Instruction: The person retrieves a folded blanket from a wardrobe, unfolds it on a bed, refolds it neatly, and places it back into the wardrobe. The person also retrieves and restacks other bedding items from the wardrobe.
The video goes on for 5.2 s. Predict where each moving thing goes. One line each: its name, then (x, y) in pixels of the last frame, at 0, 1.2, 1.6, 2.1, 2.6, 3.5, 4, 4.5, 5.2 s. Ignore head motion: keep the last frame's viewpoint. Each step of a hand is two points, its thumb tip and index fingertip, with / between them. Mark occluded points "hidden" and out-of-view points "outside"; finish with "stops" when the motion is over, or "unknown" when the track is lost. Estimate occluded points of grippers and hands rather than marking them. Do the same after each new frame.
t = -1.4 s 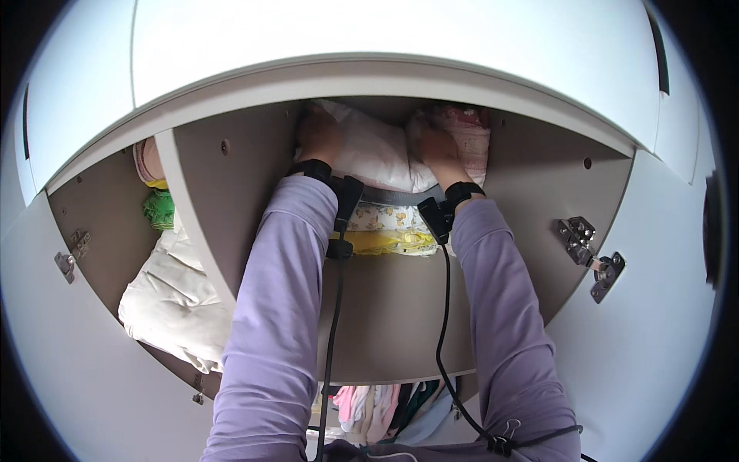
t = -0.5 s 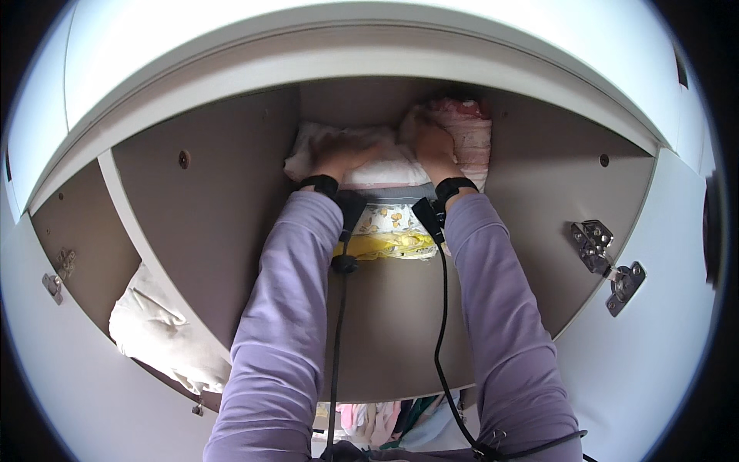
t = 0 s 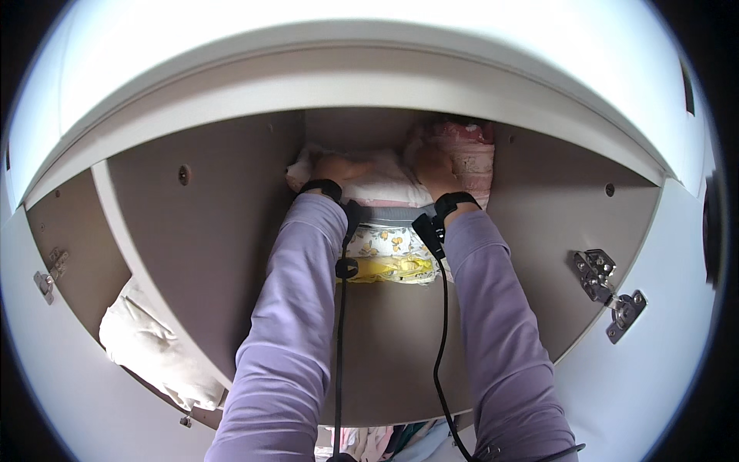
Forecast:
pale pink folded blanket: (375, 180) (361, 178) (357, 181) (358, 176) (369, 170) (367, 178) (362, 213) hidden hidden
left hand: (373, 164)/(354, 152) (380, 205)/(351, 170) (344, 236)/(353, 192) (343, 213)/(355, 177) (375, 167)/(357, 146) (376, 214)/(359, 193) (370, 412)/(366, 384) (338, 422)/(332, 408) outside
right hand: (410, 153)/(420, 140) (395, 218)/(385, 174) (395, 235)/(388, 175) (400, 248)/(388, 183) (372, 187)/(385, 161) (401, 260)/(417, 224) (414, 401)/(431, 377) (425, 401)/(440, 388) outside/(319, 461)

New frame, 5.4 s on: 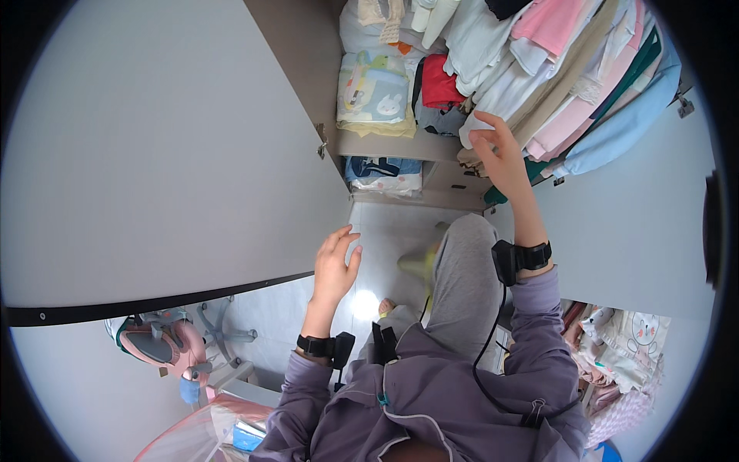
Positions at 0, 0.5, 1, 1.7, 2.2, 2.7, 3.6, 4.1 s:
pastel patchwork blanket with bunny print: (374, 89) (374, 89) (373, 82) (391, 111) (320, 378) outside outside outside
left hand: (357, 249)/(355, 238) (354, 243)/(353, 234) (360, 222)/(358, 216) (362, 225)/(359, 216) (337, 376)/(343, 366) (297, 454)/(287, 443) outside outside
right hand: (472, 140)/(476, 118) (412, 133)/(417, 135) (396, 109)/(402, 117) (432, 142)/(431, 133) (385, 306)/(367, 293) (303, 400)/(271, 381) (290, 452)/(285, 448) (338, 440)/(334, 435)

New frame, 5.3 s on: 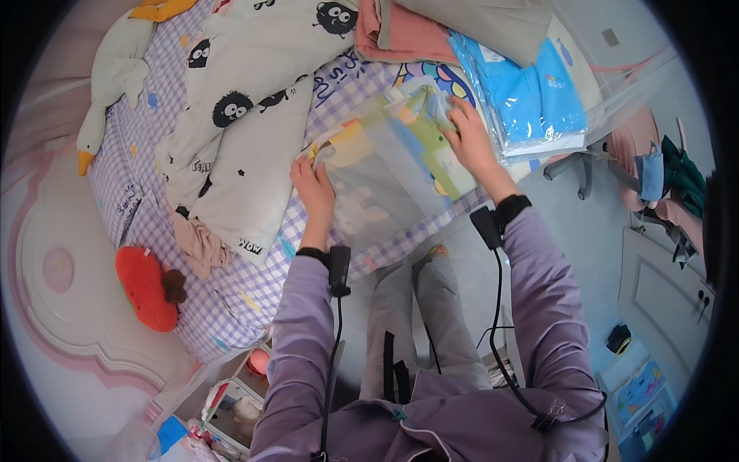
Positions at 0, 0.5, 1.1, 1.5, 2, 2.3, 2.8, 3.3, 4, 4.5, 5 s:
pastel patchwork blanket with bunny print: (390, 173) (385, 165) (470, 370) (452, 439) outside outside outside hidden hidden hidden hidden
left hand: (324, 168)/(315, 164) (312, 164)/(314, 173) (480, 317)/(467, 299) (476, 426)/(493, 410) outside outside unknown
right hand: (446, 134)/(453, 125) (430, 119)/(445, 123) (498, 401)/(492, 389) (428, 461)/(429, 451) outside outside outside unknown

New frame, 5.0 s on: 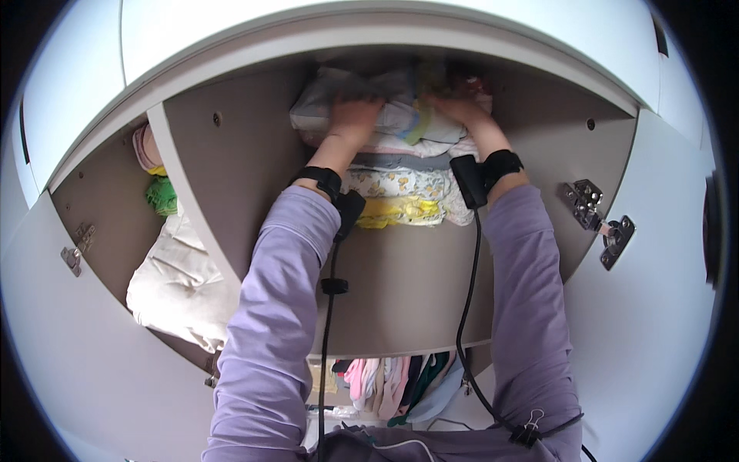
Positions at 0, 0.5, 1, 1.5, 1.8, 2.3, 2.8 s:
left hand: (370, 118)/(376, 95) (378, 114)/(375, 110) (370, 92)/(350, 88) (364, 102)/(342, 90) (367, 99)/(346, 78) (365, 98)/(348, 83) (365, 118)/(371, 90)
right hand: (427, 91)/(445, 70) (425, 96)/(422, 90) (398, 108)/(396, 90) (397, 112)/(394, 103) (386, 91)/(394, 75) (408, 95)/(410, 97) (396, 134)/(397, 128)

